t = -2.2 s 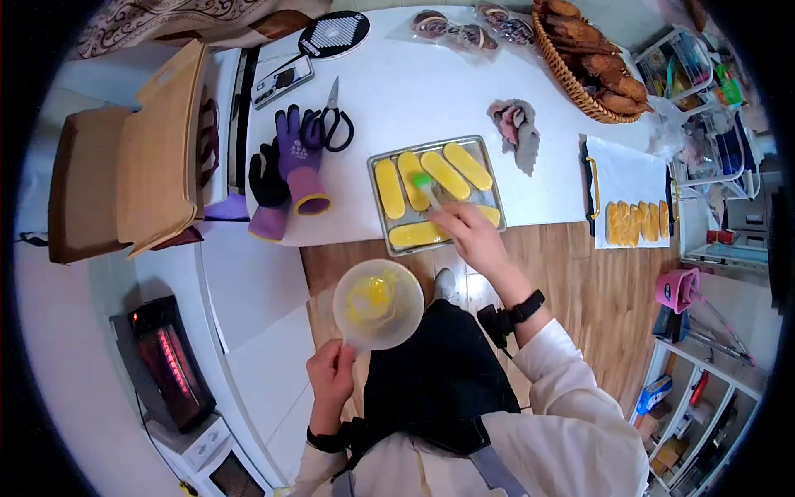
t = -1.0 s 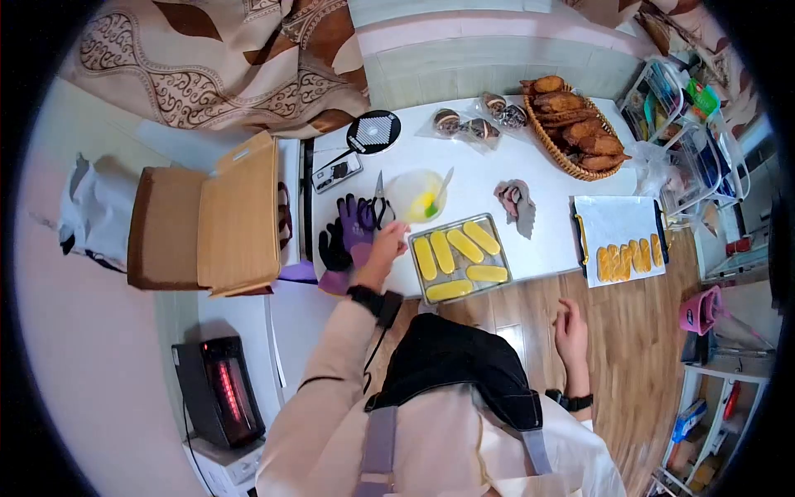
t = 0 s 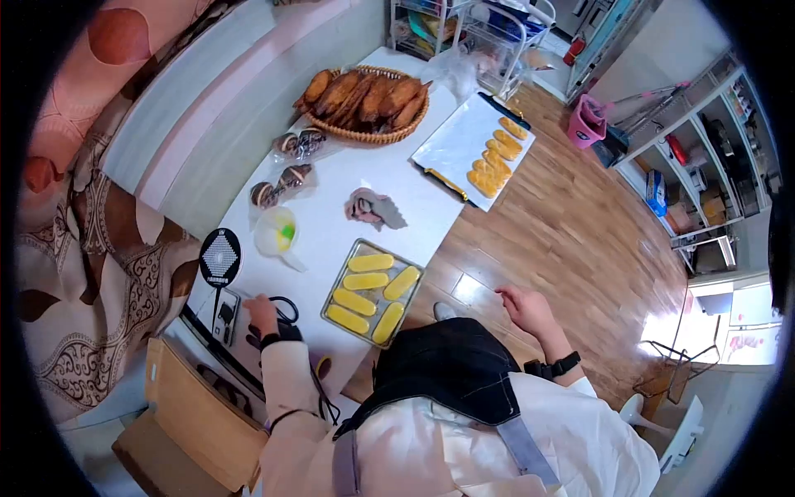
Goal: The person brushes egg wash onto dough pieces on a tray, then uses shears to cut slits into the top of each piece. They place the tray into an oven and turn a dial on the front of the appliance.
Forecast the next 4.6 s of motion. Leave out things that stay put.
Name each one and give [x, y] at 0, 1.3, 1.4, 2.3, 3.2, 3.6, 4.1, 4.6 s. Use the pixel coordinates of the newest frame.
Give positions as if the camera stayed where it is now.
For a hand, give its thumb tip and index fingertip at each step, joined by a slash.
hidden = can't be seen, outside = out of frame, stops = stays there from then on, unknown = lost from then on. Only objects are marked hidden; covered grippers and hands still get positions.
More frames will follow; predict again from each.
black-handled shears: [271, 306] [384, 323] [390, 318] [359, 287] [340, 309] [341, 310] [342, 309] [350, 309]
left hand: [262, 296]/[256, 299] [372, 323]/[377, 309] [377, 323]/[382, 308] [364, 354]/[359, 347] [351, 336]/[350, 338] stops
right hand: [506, 296]/[501, 289] [415, 296]/[390, 298] [396, 313]/[385, 319] [351, 288]/[360, 291] [338, 313]/[344, 307] [339, 314]/[345, 308] [340, 315]/[346, 308] [348, 313]/[353, 308]

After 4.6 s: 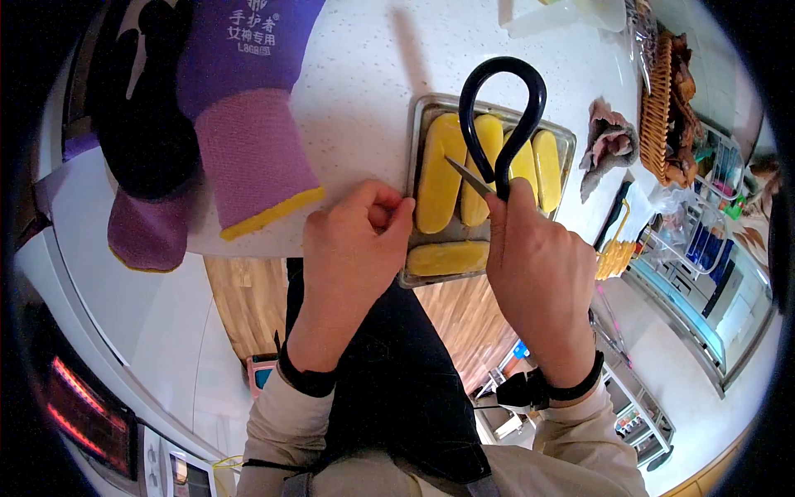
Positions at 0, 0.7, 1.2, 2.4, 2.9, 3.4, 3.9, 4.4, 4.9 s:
black-handled shears: [501, 196] [533, 225] [517, 234] [501, 233] [486, 224] [489, 234] [487, 223] [487, 221] [486, 228]
left hand: [404, 200]/[393, 203] [403, 200]/[394, 205] [402, 200]/[393, 200] [403, 202]/[394, 202] [404, 201]/[394, 202] [398, 199]/[390, 200] [417, 241]/[393, 195] [419, 234]/[403, 182] [412, 232]/[397, 178]
right hand: [497, 202]/[518, 215] [519, 226]/[538, 233] [514, 236]/[527, 243] [495, 241]/[510, 237] [478, 232]/[504, 245] [480, 243]/[504, 257] [477, 230]/[502, 243] [478, 230]/[503, 238] [484, 237]/[503, 242]

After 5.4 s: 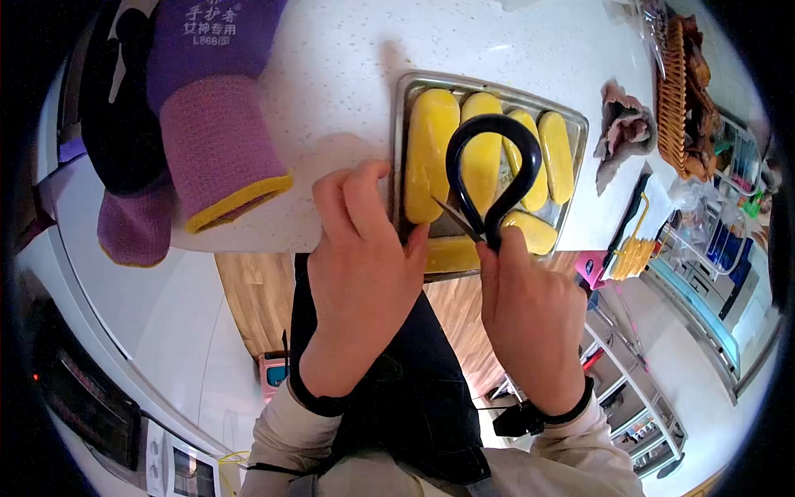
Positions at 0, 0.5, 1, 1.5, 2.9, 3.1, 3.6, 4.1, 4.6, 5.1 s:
black-handled shears: [489, 240] [551, 219] [547, 167] [537, 166] [543, 196] [542, 197] [542, 183] [540, 175] [539, 192] [541, 199]
left hand: [407, 224]/[379, 164] [428, 235]/[379, 163] [463, 222]/[448, 151] [465, 216]/[458, 152] [465, 214]/[452, 152] stops
right hand: [490, 249]/[509, 255] [541, 224]/[558, 231] [541, 174]/[560, 186] [534, 174]/[555, 186] [536, 204]/[557, 216] [535, 206]/[556, 218] [535, 193]/[558, 206] [531, 186]/[554, 199] [532, 201]/[555, 214] [533, 209]/[556, 220]

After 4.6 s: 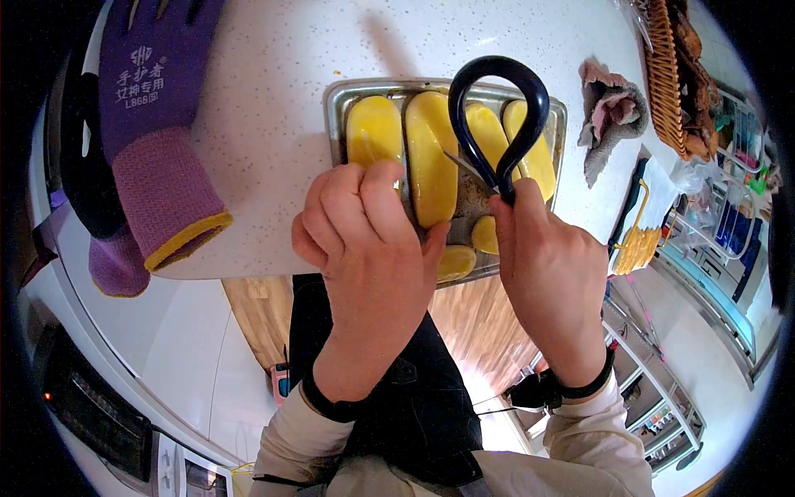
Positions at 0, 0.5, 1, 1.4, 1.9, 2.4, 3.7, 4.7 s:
black-handled shears: [503, 194] [508, 201] [525, 214] [490, 224] [486, 226] [495, 244] [564, 303] [467, 304]
left hand: [422, 227]/[390, 163] [422, 226]/[391, 166] [424, 226]/[390, 166] [423, 229]/[386, 168] [425, 227]/[386, 168] [426, 229]/[385, 166] [336, 331]/[280, 316] [372, 284]/[323, 261]
right hand: [495, 205]/[525, 217] [499, 213]/[527, 223] [506, 222]/[533, 231] [479, 236]/[508, 243] [479, 237]/[507, 245] [490, 256]/[514, 262] [558, 308]/[566, 303] [457, 311]/[478, 310]

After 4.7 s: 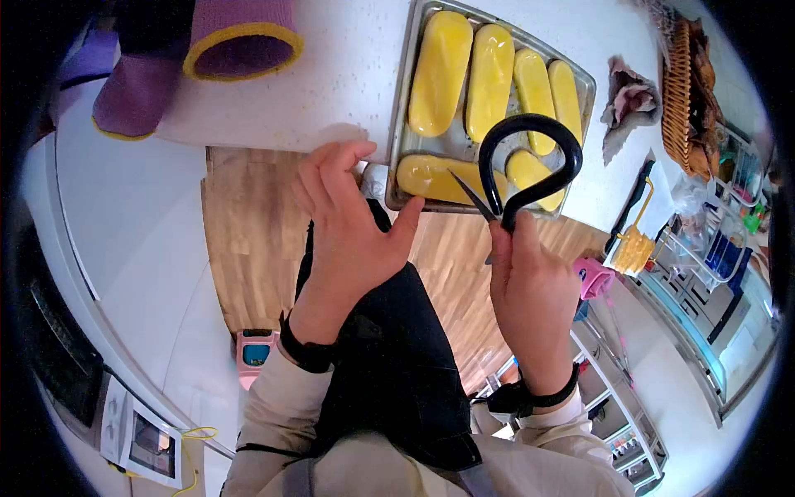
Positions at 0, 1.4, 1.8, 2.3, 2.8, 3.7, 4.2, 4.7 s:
black-handled shears: [503, 224] [489, 235] [490, 238] [522, 236] [514, 231] [518, 248] [568, 236] [550, 220]
left hand: [401, 194]/[365, 142] [409, 193]/[355, 136] [407, 193]/[360, 138] [432, 203]/[389, 138] [455, 198]/[445, 141] [455, 200]/[445, 138] [510, 220]/[511, 163] [508, 187]/[532, 144]
right hand: [491, 230]/[513, 233] [479, 238]/[499, 250] [481, 242]/[499, 251] [518, 236]/[528, 235] [503, 233]/[521, 239] [507, 253]/[525, 256] [560, 238]/[568, 240] [544, 226]/[556, 219]

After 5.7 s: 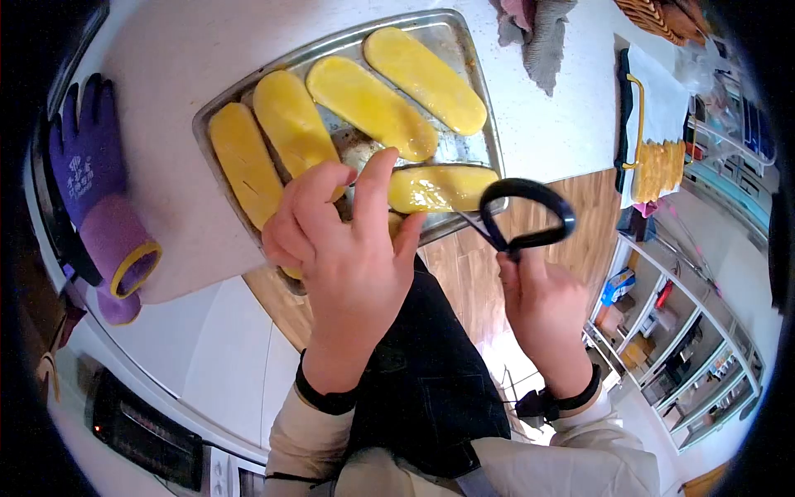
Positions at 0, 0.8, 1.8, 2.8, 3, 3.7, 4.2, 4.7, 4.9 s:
black-handled shears: [508, 251] [507, 222] [581, 248] [630, 222] [572, 104] [395, 75] [404, 80] [429, 83] [431, 84]
left hand: [402, 220]/[386, 159] [435, 206]/[427, 152] [398, 232]/[347, 176] [204, 319]/[191, 296] [182, 261]/[151, 231] [344, 151]/[290, 133] [347, 150]/[296, 126] [345, 152]/[290, 125] [346, 149]/[290, 121]
right hand: [498, 260]/[517, 255] [501, 235]/[525, 240] [571, 248]/[573, 261] [626, 227]/[630, 234] [573, 122]/[603, 130] [408, 85]/[445, 72] [416, 94]/[450, 75] [436, 98]/[469, 80] [446, 94]/[474, 81]

